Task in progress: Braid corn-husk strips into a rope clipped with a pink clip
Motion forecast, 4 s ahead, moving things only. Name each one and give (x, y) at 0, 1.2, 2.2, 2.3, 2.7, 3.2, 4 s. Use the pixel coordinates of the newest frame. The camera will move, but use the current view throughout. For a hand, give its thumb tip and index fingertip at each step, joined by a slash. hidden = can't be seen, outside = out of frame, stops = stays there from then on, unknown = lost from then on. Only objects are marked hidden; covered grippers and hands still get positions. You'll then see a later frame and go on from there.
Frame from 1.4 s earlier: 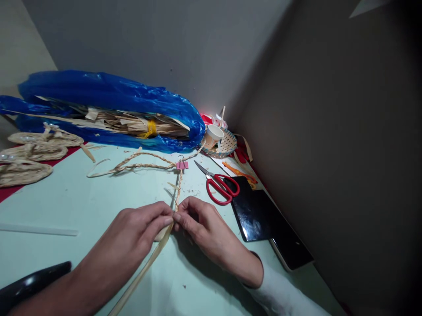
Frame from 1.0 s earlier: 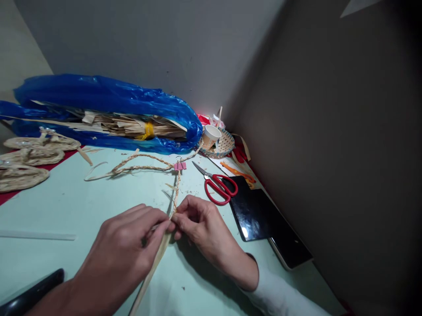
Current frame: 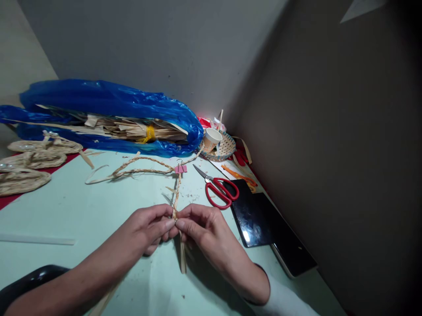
left hand: (182, 219)/(177, 227) (175, 223)/(175, 241) (175, 227)/(171, 241) (173, 228)/(168, 247) (172, 228)/(154, 257) (156, 253)/(170, 257) (182, 226)/(176, 237)
right hand: (173, 222)/(170, 230) (183, 247)/(173, 247) (172, 222)/(175, 243) (172, 223)/(178, 245) (174, 223)/(173, 245) (169, 226)/(180, 251) (174, 228)/(162, 252)

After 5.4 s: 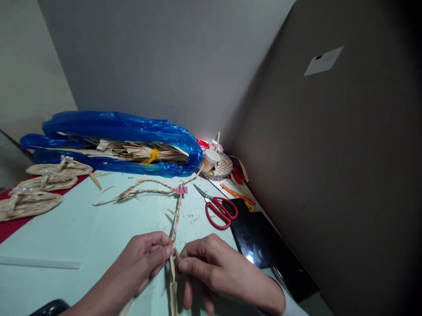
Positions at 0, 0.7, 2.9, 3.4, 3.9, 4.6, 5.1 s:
wide corn-husk leaf: hidden hidden (168, 153) (181, 135) (212, 184) (176, 232) (174, 230)
right hand: (175, 262)/(188, 287) (177, 260)/(187, 279) (176, 156)/(179, 149) (194, 137)/(190, 138) (217, 208)/(218, 201) (192, 244)/(196, 243) (187, 251)/(194, 256)

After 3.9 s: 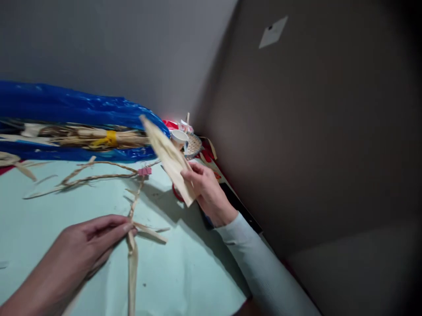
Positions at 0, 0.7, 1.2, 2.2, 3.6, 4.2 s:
wide corn-husk leaf: (170, 160) (136, 211) (131, 208) (134, 217) (133, 252) (173, 248)
right hand: (175, 182)/(178, 176) (153, 218)/(157, 217) (145, 225)/(153, 228) (138, 230)/(146, 234) (110, 212)/(105, 217) (153, 216)/(160, 227)

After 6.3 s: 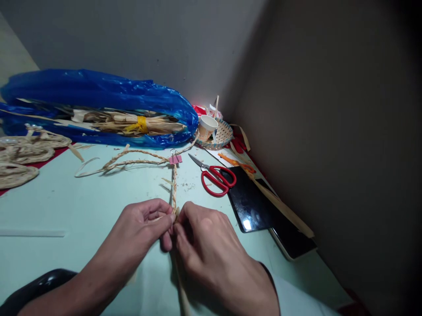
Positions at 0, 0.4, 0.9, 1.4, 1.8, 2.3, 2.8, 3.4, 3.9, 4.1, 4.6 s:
wide corn-husk leaf: (181, 285) (156, 285) (121, 286) (122, 287) (123, 292) (125, 288) (136, 282) (152, 231) (126, 282) (102, 313) outside
left hand: (181, 217)/(176, 227) (178, 219)/(174, 225) (174, 215)/(171, 221) (171, 213)/(166, 215) (170, 211)/(156, 203) (165, 214)/(156, 212) (163, 217)/(162, 221) (148, 260)/(170, 238) (162, 217)/(164, 220) (180, 219)/(170, 228) (171, 220)/(166, 240)
right hand: (179, 227)/(181, 238) (176, 233)/(168, 233) (173, 209)/(170, 214) (155, 226)/(157, 225) (160, 217)/(163, 231) (161, 217)/(161, 234) (164, 215)/(168, 229) (162, 218)/(162, 232) (163, 215)/(169, 230) (164, 216)/(163, 233) (180, 234)/(171, 235)

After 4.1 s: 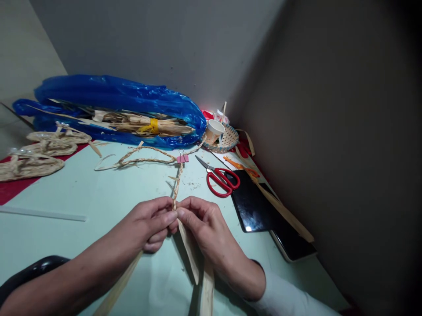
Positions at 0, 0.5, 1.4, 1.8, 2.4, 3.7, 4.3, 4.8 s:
braided corn-husk rope: (178, 182) (179, 182) (176, 182) (176, 183) (178, 183) (177, 186) (177, 191) (176, 190)
wide corn-husk leaf: (122, 283) (125, 291) (121, 286) (118, 291) hidden hidden hidden hidden
left hand: (188, 212)/(178, 221) (179, 214)/(174, 231) (180, 214)/(180, 218) (176, 216)/(178, 210) unknown
right hand: (174, 208)/(172, 223) (186, 227)/(178, 228) (169, 235)/(167, 234) (165, 215)/(163, 216) (172, 214)/(167, 237) (172, 221)/(168, 234) (180, 238)/(180, 246) (162, 260)/(166, 258)

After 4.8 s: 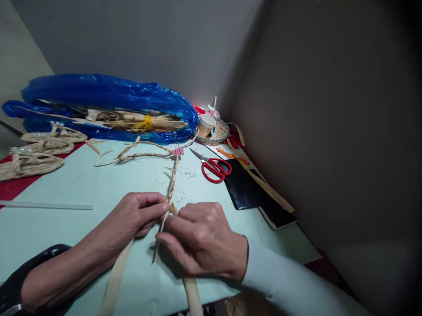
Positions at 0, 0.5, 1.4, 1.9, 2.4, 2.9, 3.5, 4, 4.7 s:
left hand: (176, 210)/(168, 217) (176, 208)/(173, 220) (171, 221)/(171, 232) (174, 199)/(174, 203) (177, 206)/(167, 217) (175, 206)/(167, 220) (176, 207)/(173, 217) (175, 212)/(168, 228) (169, 232)/(180, 231)
right hand: (167, 230)/(170, 231) (173, 206)/(172, 222) (172, 205)/(186, 223) (171, 199)/(171, 223) (180, 214)/(180, 226) (175, 235)/(170, 234) (166, 209)/(172, 224) (172, 206)/(169, 225) (169, 209)/(180, 229)

